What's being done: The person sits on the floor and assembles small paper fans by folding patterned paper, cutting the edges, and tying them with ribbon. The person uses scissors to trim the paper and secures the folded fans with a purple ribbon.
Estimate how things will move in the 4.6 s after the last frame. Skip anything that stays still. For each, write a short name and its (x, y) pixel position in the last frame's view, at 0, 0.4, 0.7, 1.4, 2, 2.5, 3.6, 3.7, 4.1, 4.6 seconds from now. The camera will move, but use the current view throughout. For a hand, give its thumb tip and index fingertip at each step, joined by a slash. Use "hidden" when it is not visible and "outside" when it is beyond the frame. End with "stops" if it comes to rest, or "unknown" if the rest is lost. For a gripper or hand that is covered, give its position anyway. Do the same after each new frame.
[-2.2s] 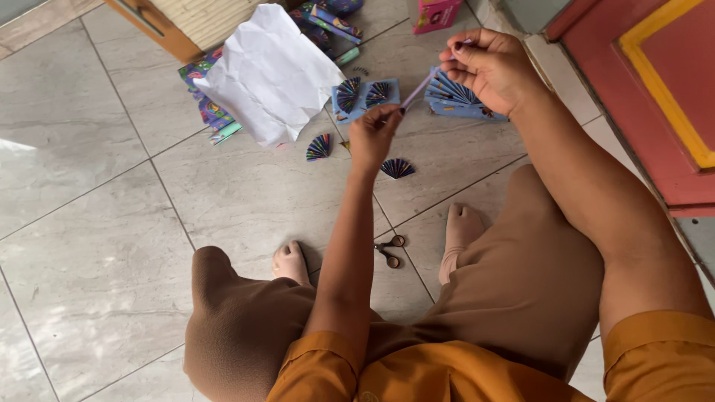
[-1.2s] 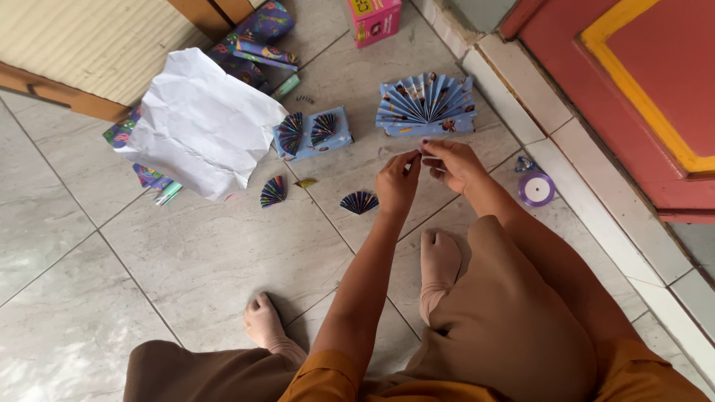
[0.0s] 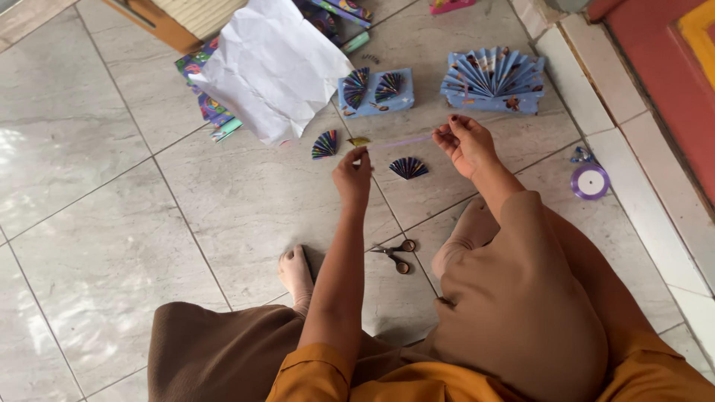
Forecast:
large blue pleated paper fan: (492, 74) (492, 74) (492, 74) (492, 74) (492, 74) (492, 74) (492, 74) (492, 74) (487, 76) (468, 80)
strip of purple ribbon: (400, 141) (388, 111) (376, 103) (373, 104) (370, 103) (416, 107) (503, 94) (499, 90) (477, 94) (460, 94)
left hand: (366, 154)/(365, 149) (338, 125)/(338, 115) (321, 108)/(324, 103) (325, 110)/(322, 101) (323, 106)/(317, 98) (367, 136)/(368, 127) (426, 145)/(424, 132) (430, 144)/(428, 132) (437, 142)/(435, 134) (437, 137)/(437, 131)
right hand: (454, 120)/(450, 119) (441, 105)/(439, 104) (426, 98)/(424, 97) (424, 95)/(424, 97) (424, 93)/(425, 97) (451, 99)/(439, 106) (509, 108)/(508, 109) (507, 105)/(506, 104) (480, 110)/(487, 99) (464, 111)/(469, 107)

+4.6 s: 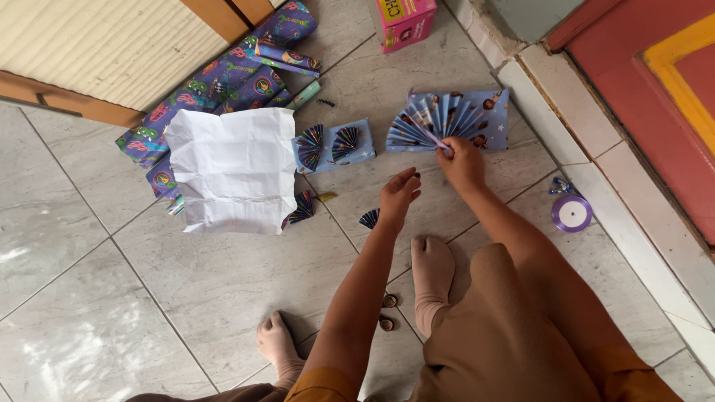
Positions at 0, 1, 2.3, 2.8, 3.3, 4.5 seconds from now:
large blue pleated paper fan: (437, 121) (348, 156) (292, 170) (304, 165) (311, 173) (310, 171)
strip of purple ribbon: (431, 134) (360, 186) (315, 332) (311, 343) (326, 330) (404, 225)
left hand: (416, 179)/(414, 170) (338, 194)/(342, 188) (294, 207)/(301, 197) (307, 204)/(315, 200) (306, 209)/(316, 206) (301, 210)/(310, 205)
right hand: (438, 150)/(442, 146) (387, 206)/(379, 201) (355, 354)/(340, 309) (353, 366)/(334, 321) (380, 349)/(355, 312) (446, 187)/(469, 197)

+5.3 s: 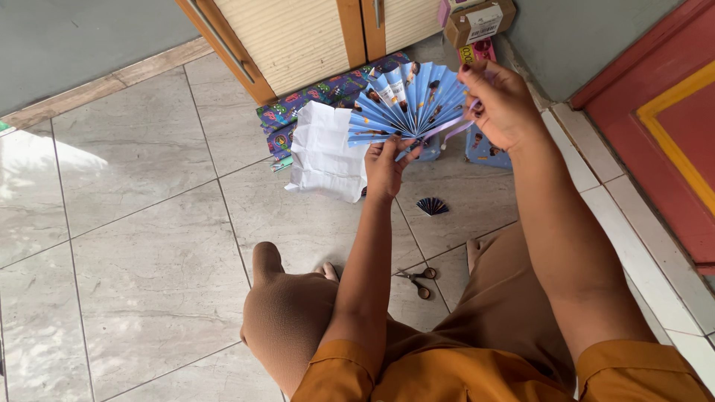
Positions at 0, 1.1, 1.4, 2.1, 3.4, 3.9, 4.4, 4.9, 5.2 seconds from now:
strip of purple ribbon: (456, 121) (462, 121) (465, 119) (454, 114) (458, 134) (443, 141) (433, 146) (438, 121) (435, 124)
left hand: (394, 135)/(400, 134) (408, 136)/(412, 134) (410, 138)/(414, 137) (402, 134)/(404, 134) (414, 134)/(417, 131) (415, 135)/(417, 127) (406, 133)/(408, 126) stops
right hand: (468, 72)/(466, 76) (482, 60)/(488, 68) (482, 63)/(489, 68) (453, 97)/(457, 102) (454, 77)/(452, 95) (441, 86)/(442, 99) (437, 158)/(445, 145) (452, 130)/(453, 120) (454, 133)/(453, 127)

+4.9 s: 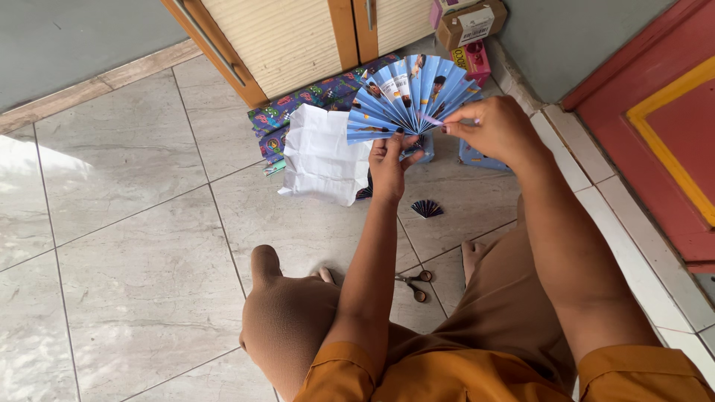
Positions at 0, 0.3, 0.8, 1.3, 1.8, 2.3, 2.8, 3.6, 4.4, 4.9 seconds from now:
large blue pleated paper fan: (411, 96) (411, 97) (413, 97) (419, 101) (424, 103) (426, 105) (413, 97) (408, 91) (393, 87) (378, 84)
strip of purple ribbon: (433, 122) (431, 124) (433, 135) (438, 137) (434, 140) (430, 141) (421, 138) (404, 145) (391, 137) (377, 137)
left hand: (398, 132)/(401, 127) (398, 134)/(401, 129) (397, 134)/(402, 131) (403, 137)/(405, 132) (406, 140)/(410, 137) (408, 141)/(412, 136) (390, 133)/(394, 131) (378, 129)/(388, 130) (367, 127)/(377, 127) (357, 126)/(366, 124)
right hand: (448, 131)/(448, 120) (449, 133)/(449, 127) (455, 142)/(455, 138) (457, 144)/(460, 140) (442, 149)/(449, 145) (431, 146)/(445, 141) (430, 143)/(431, 142) (422, 128)/(419, 124) (431, 129)/(428, 127) (444, 148)/(442, 146)

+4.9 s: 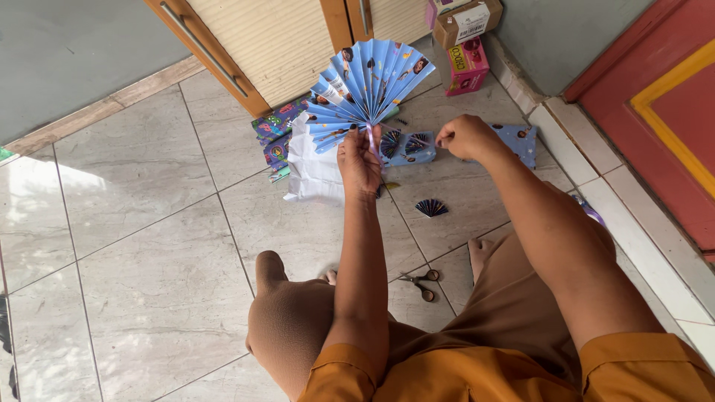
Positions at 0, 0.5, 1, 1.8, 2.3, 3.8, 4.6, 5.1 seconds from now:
large blue pleated paper fan: (370, 85) (374, 85) (375, 80) (384, 83) (380, 83) (376, 88) (391, 109) (385, 133)
strip of purple ribbon: (372, 137) (374, 137) (384, 134) (390, 132) (393, 129) (392, 130) (406, 135) (399, 142)
left hand: (352, 128)/(361, 125) (355, 126)/(363, 123) (355, 126)/(363, 122) (362, 126)/(369, 128) (360, 128)/(369, 130) (370, 134)/(370, 124) (382, 144)/(390, 144) (376, 161)/(383, 162)
right hand: (441, 144)/(439, 142) (436, 134)/(418, 122) (398, 158)/(398, 139) (402, 146)/(404, 138) (406, 138)/(411, 125) (393, 144)/(393, 139) (412, 127)/(404, 121) (403, 132)/(396, 125)

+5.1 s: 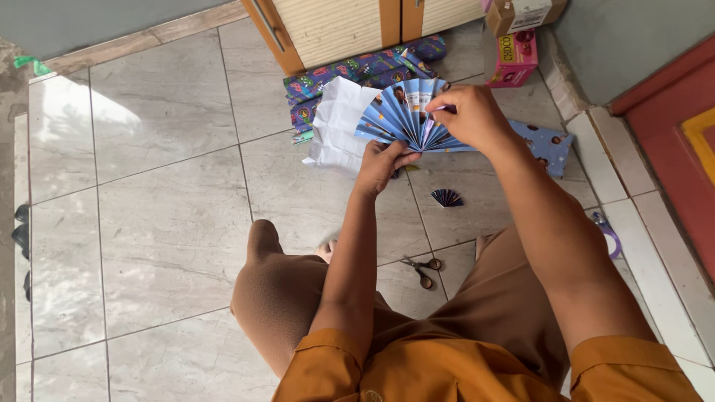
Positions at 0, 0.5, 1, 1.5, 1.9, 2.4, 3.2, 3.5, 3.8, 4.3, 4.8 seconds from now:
large blue pleated paper fan: (416, 114) (415, 125) (410, 124) (385, 162) (380, 202) stops
strip of purple ribbon: (429, 125) (428, 127) (411, 133) (387, 163) (380, 198) (383, 190) (382, 197) stops
left hand: (402, 141)/(408, 143) (396, 151)/(403, 155) (390, 153)/(396, 152) (374, 184)/(377, 182) (373, 221)/(373, 224) (373, 222)/(368, 219) (383, 220)/(385, 215) (382, 221)/(384, 216) (382, 220)/(384, 217) (380, 214)/(377, 211) (382, 209)/(378, 210)
right hand: (435, 115)/(429, 106) (437, 94)/(432, 76) (475, 77)/(477, 69) (415, 171)/(413, 172) (395, 210)/(396, 207) (411, 214)/(418, 210) (393, 220)/(395, 219) (391, 217)/(393, 216) stops

